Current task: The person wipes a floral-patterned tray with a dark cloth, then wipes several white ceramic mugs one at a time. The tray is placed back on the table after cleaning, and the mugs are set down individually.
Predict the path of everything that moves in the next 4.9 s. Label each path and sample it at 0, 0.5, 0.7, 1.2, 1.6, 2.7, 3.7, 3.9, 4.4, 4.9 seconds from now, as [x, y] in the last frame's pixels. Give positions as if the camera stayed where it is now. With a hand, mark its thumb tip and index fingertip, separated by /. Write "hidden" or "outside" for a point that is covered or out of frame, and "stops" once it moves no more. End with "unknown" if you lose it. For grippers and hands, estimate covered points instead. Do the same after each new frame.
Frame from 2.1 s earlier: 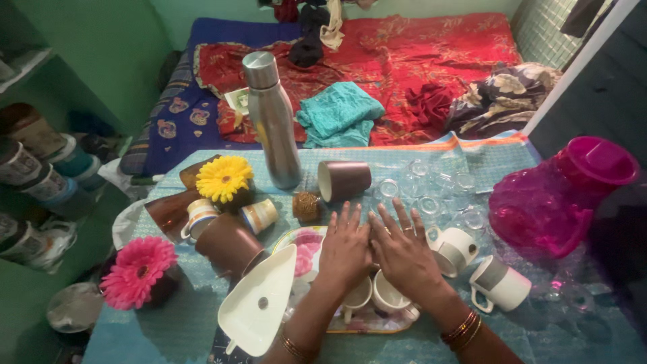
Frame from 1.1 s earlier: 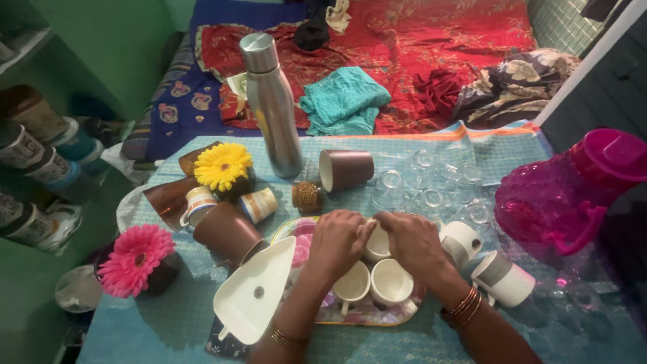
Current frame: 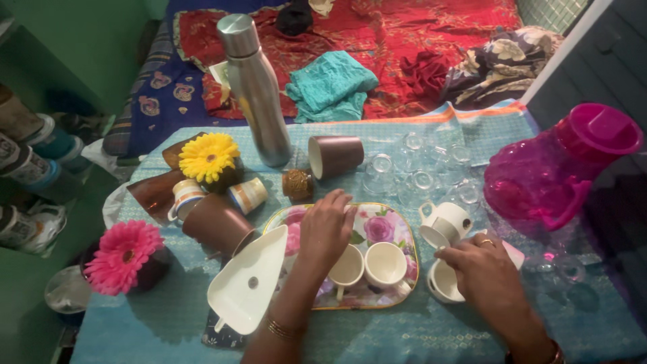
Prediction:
white ceramic mug: [385, 264] [381, 264] [390, 247] [352, 180] [351, 183] stops
white ceramic mug: hidden hidden hidden hidden hidden [172, 301] [157, 317] stops
white ceramic mug: [345, 266] [345, 266] [345, 266] [345, 266] [345, 266] [336, 265] [305, 328] [304, 328] [268, 328] [267, 328]
white triangular dish: [249, 281] [249, 281] [249, 281] [249, 281] [249, 281] [249, 281] [242, 280] [239, 280] [178, 255] [173, 231]
left hand: [354, 209]/[349, 198] [356, 214]/[346, 208] [355, 214]/[346, 209] [350, 214]/[342, 211] [353, 217]/[344, 209] [190, 295]/[177, 278] [264, 311]/[249, 309] [254, 311]/[248, 316] [219, 273]/[210, 282] [202, 241]/[190, 247]
right hand: [452, 264]/[436, 250] [385, 294]/[385, 279] [392, 271]/[397, 259] [354, 195]/[359, 194] [355, 196]/[357, 195] [328, 305]/[333, 291] outside/[309, 349] outside/[308, 350] outside/[271, 351] outside/[258, 344]

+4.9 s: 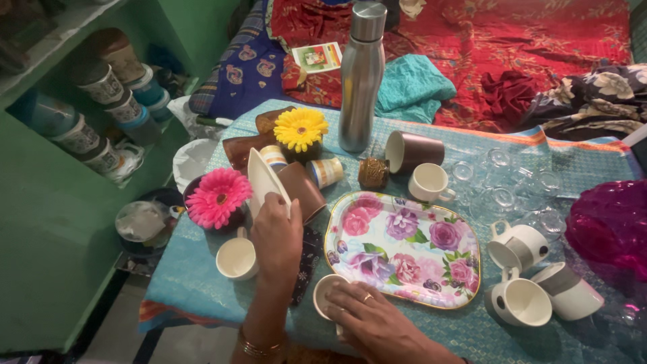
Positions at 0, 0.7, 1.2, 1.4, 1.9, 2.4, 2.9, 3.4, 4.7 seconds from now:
floral tray: [402, 250] [402, 250] [402, 250] [402, 250] [402, 250] [402, 250] [412, 256] [474, 195] [466, 126]
dark patterned cloth: [308, 261] [308, 261] [299, 243] [313, 214] [414, 240] [383, 253] [400, 260] [459, 215] [479, 109]
white ceramic mug: [332, 296] [334, 299] [334, 299] [334, 299] [343, 299] [308, 286] [300, 276] stops
white triangular dish: [265, 186] [262, 213] stops
left hand: [295, 200]/[283, 203] [292, 254]/[278, 252] [299, 265]/[292, 266] [317, 252]/[307, 250] [361, 284]/[352, 249] [288, 277]/[292, 258] [316, 251]/[303, 230] [389, 169]/[401, 168] [377, 148]/[381, 137]
right hand: [342, 340]/[326, 307] [349, 331]/[341, 299] [370, 312]/[364, 288] [387, 292]/[388, 258] [407, 269]/[401, 248] [402, 304]/[386, 275] [409, 295]/[400, 277] [462, 255]/[457, 237] [474, 130]/[489, 113]

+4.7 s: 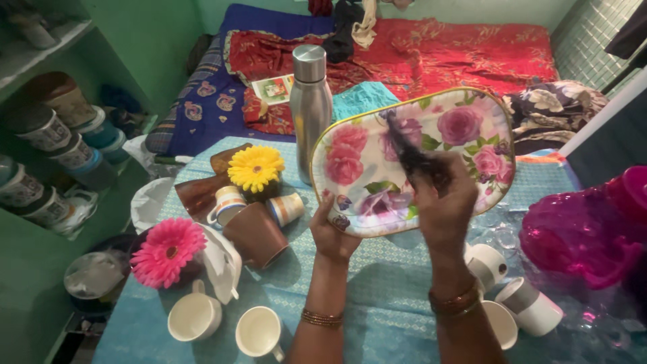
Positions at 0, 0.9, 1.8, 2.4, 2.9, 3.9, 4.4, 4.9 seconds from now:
floral tray: [412, 162] [417, 167] [433, 176] [430, 173] [430, 171] [416, 167] [422, 170] [429, 178]
dark patterned cloth: [414, 154] [467, 166] [430, 154] [365, 182] [438, 162] [372, 175] [454, 147] [357, 187]
left hand: [329, 190]/[331, 179] [339, 198]/[341, 175] [341, 193]/[362, 174] [337, 196]/[359, 179] [329, 196]/[349, 175] [320, 192]/[347, 173] [318, 198]/[342, 174] [314, 197]/[345, 171]
right hand: [415, 171]/[425, 154] [470, 172]/[482, 147] [413, 181]/[417, 153] [373, 212]/[361, 182] [421, 184]/[432, 158] [366, 221]/[365, 190] [419, 189]/[463, 139] [370, 212]/[358, 182]

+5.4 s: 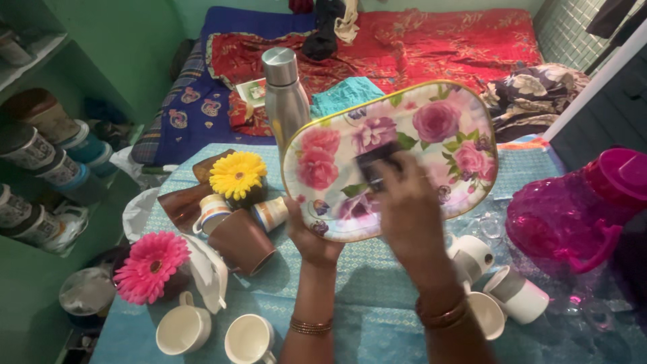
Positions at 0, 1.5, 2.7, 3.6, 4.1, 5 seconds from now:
floral tray: [390, 162] [397, 166] [415, 178] [444, 198] [447, 194] [409, 170]
dark patterned cloth: [379, 165] [455, 145] [343, 178] [373, 158] [484, 150] [458, 158]
left hand: [285, 203]/[308, 179] [293, 198]/[322, 168] [308, 200]/[331, 187] [347, 207]/[357, 202] [352, 219]/[360, 198] [328, 206]/[330, 187]
right hand: [383, 192]/[377, 161] [448, 166]/[451, 143] [348, 204]/[340, 185] [376, 181]/[365, 152] [458, 157]/[477, 136] [432, 165]/[470, 139]

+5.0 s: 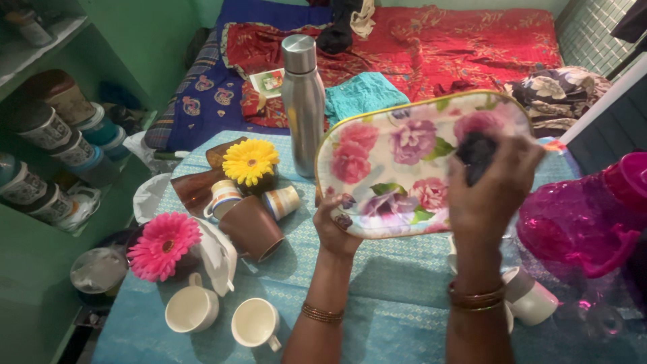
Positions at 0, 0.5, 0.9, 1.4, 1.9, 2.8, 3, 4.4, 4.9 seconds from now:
floral tray: [424, 165] [405, 154] [419, 159] [420, 160] [430, 166] [414, 154] [399, 150] [514, 108] [426, 143]
dark patterned cloth: [477, 154] [393, 178] [363, 200] [364, 204] [396, 157] [340, 199] [344, 206] [490, 219] [485, 199]
left hand: [339, 197]/[342, 178] [302, 185]/[329, 158] [308, 187]/[338, 160] [311, 186]/[342, 163] [320, 187]/[341, 168] [309, 185]/[337, 178] [297, 185]/[330, 185] [320, 183]/[349, 152] [328, 181]/[341, 162]
right hand: [449, 160]/[491, 135] [411, 188]/[411, 166] [386, 198]/[376, 182] [383, 211]/[378, 190] [388, 185]/[397, 151] [358, 207]/[350, 194] [362, 221]/[352, 206] [503, 178]/[586, 158] [461, 179]/[483, 150]

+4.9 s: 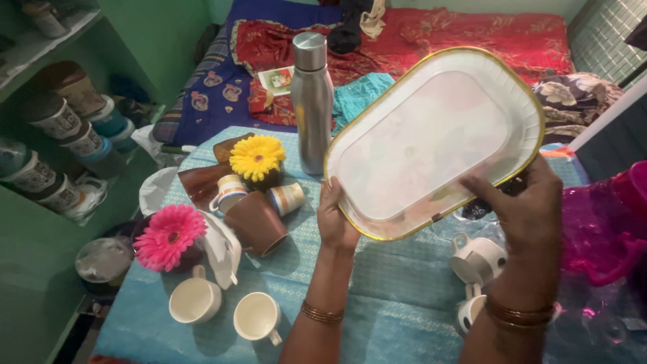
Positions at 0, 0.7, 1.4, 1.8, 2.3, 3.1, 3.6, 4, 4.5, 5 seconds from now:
floral tray: [433, 144] [410, 138] [432, 153] [440, 165] [454, 181] [454, 180] [463, 184] [452, 181] [420, 138] [378, 111]
dark patterned cloth: [490, 200] [591, 179] [411, 159] [441, 151] [509, 144] [528, 134] [388, 168] [494, 137] [499, 116] [373, 176]
left hand: [333, 179]/[347, 160] [318, 176]/[329, 159] [332, 179]/[346, 166] [345, 181]/[360, 170] [348, 181]/[363, 181] [344, 184]/[361, 175] [350, 186]/[365, 170] [345, 184]/[360, 171] [322, 178]/[341, 158] [317, 176]/[332, 157]
right hand: [467, 180]/[490, 152] [554, 190]/[590, 167] [411, 177]/[401, 156] [438, 175]/[431, 136] [489, 156]/[472, 148] [515, 157]/[499, 137] [368, 208]/[361, 176] [483, 153]/[470, 134] [478, 161]/[488, 118] [391, 214]/[362, 194]

